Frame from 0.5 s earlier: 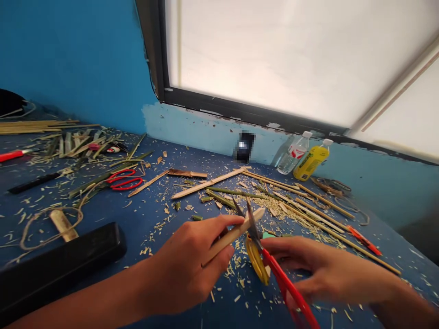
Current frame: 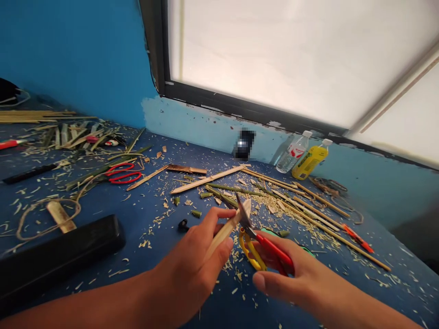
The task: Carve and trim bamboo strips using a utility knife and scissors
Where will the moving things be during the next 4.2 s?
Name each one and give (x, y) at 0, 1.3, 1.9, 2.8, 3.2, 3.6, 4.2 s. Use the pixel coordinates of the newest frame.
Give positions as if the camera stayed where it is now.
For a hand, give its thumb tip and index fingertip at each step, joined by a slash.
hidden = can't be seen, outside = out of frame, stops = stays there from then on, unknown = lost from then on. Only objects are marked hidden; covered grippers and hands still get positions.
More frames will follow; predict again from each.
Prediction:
scissors with red and yellow handles: (254, 238) (257, 213) (240, 236) (238, 255) (246, 251) (285, 226) (258, 268)
short pointed bamboo strip: (228, 228) (238, 183) (214, 206) (207, 225) (217, 221) (257, 201) (252, 248)
left hand: (236, 232)/(238, 219) (280, 311)/(244, 198) outside/(246, 205) outside/(261, 260) outside/(263, 223) (220, 185)/(233, 192) (240, 256)/(243, 261)
right hand: (254, 279)/(240, 243) (259, 229)/(241, 209) (219, 279)/(220, 222) (225, 289)/(231, 256) (231, 282)/(237, 249) (265, 244)/(271, 225) (254, 326)/(264, 235)

